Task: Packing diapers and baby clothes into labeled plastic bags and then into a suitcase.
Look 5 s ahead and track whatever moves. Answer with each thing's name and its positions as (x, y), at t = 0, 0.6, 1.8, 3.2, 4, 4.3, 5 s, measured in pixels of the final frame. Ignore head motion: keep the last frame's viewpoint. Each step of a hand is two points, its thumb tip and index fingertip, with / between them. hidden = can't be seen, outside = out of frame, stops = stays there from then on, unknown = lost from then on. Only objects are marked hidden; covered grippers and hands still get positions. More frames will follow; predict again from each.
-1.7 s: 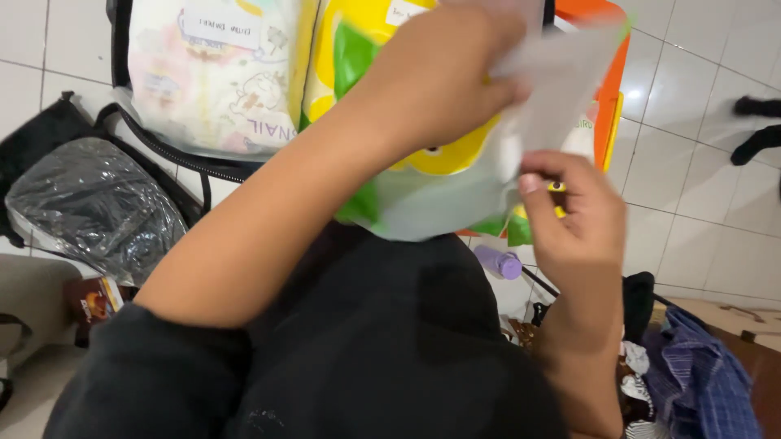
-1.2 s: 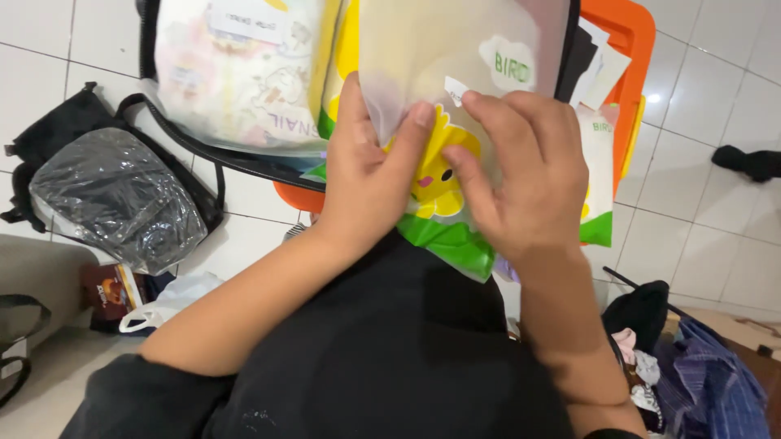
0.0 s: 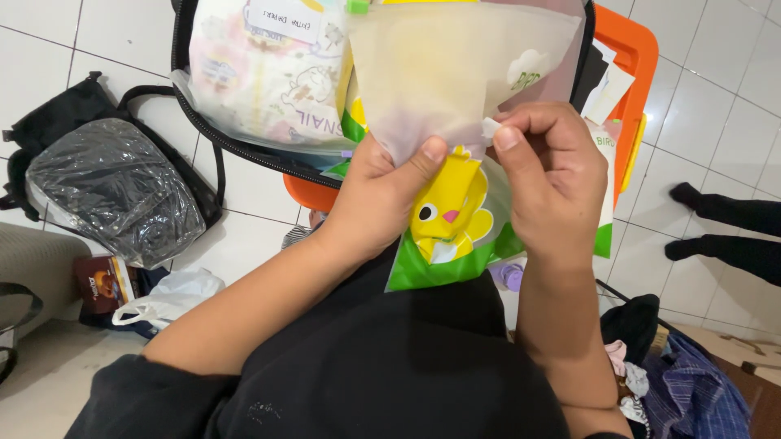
small empty frosted zip bag with yellow chick print: (449, 140) (444, 142) (442, 135) (441, 140) (524, 177) (608, 217) (637, 191)
small white sticker label: (491, 128) (478, 144) (489, 155) (524, 139) (604, 257) (701, 282) (667, 255)
left hand: (444, 141)/(460, 123) (447, 136)/(448, 122) (427, 141)/(444, 120) (409, 132)/(426, 101) (515, 151)/(530, 117) (636, 175)/(643, 77) (675, 261)/(670, 247)
right hand: (504, 131)/(506, 136) (483, 152)/(484, 144) (498, 156)/(503, 147) (560, 139)/(549, 139) (623, 284)/(601, 250) (720, 297)/(702, 283) (660, 254)/(672, 255)

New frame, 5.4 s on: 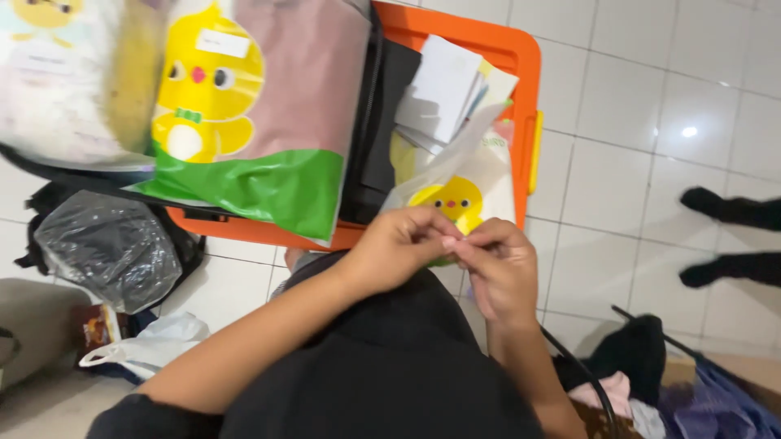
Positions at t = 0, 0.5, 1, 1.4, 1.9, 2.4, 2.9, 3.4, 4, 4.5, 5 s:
small empty frosted zip bag with yellow chick print: (449, 180) (449, 180) (448, 182) (461, 192) (408, 213) stops
small white sticker label: (454, 244) (444, 221) (512, 226) (499, 202) (503, 135) hidden hidden hidden hidden hidden hidden
black suitcase with tan stripes: (195, 104) (195, 104) (195, 104) (195, 104) (195, 104) (199, 74) (194, 93) (229, 114) (260, 108) (215, 108) (225, 105)
large chick-print bag filled with clothes: (256, 110) (256, 110) (256, 110) (256, 110) (256, 110) (276, 103) (306, 154) (300, 163) (334, 170) hidden hidden
left hand: (449, 241)/(453, 236) (439, 212)/(450, 217) (416, 215)/(427, 184) (443, 203)/(459, 174) (337, 202)/(339, 132) (297, 215)/(318, 160) (253, 27)/outside outside outside outside outside
right hand: (462, 247)/(477, 238) (439, 239)/(439, 222) (517, 217)/(517, 217) (506, 189)/(504, 185) (515, 136)/(517, 121) outside (295, 50)/(313, 42) (222, 238)/(223, 151) outside (372, 93)/(382, 58) (362, 94)/(380, 61)

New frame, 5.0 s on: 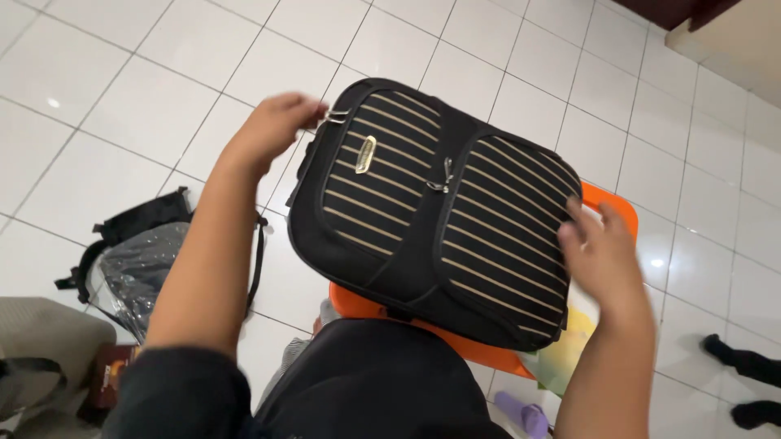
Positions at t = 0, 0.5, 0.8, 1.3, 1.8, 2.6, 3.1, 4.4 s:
black suitcase with tan stripes: (430, 213) (412, 215) (405, 206) (428, 202) (418, 197) (403, 218) (398, 228) (422, 218)
left hand: (314, 103)/(324, 111) (538, 338)/(553, 282) (535, 351)/(565, 309) (554, 338)/(568, 309) (538, 328)/(552, 269) (487, 346)/(491, 338) (484, 278)/(498, 264) (412, 302)/(412, 291)
right hand: (565, 228)/(573, 202) (565, 173)/(548, 168) (550, 173)/(536, 170) (528, 132)/(505, 136) (553, 158)/(555, 157) (519, 320)/(523, 318) (505, 315)/(509, 315) (406, 309)/(423, 303)

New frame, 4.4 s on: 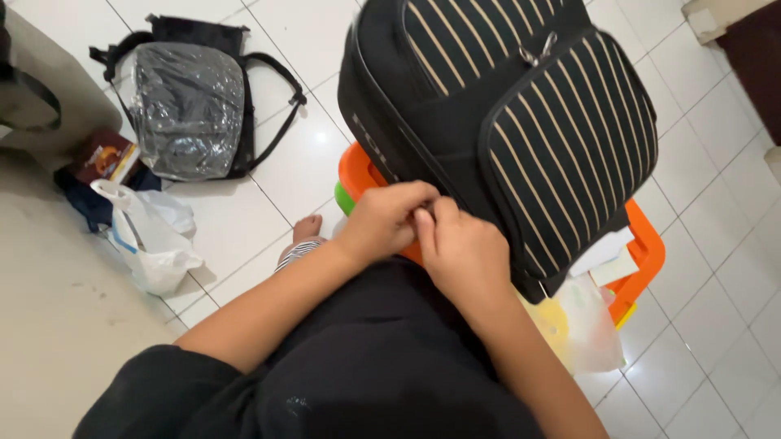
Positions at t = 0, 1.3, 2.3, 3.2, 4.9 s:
black suitcase with tan stripes: (494, 134) (510, 151) (526, 136) (526, 118) (518, 49)
left hand: (426, 215)/(435, 203) (543, 51)/(539, 78) (546, 48)/(554, 64) (444, 42)/(444, 39) unknown
right hand: (420, 214)/(437, 220) (454, 128)/(471, 101) (471, 116)/(478, 98) (469, 122)/(474, 106) (607, 227)/(611, 207)

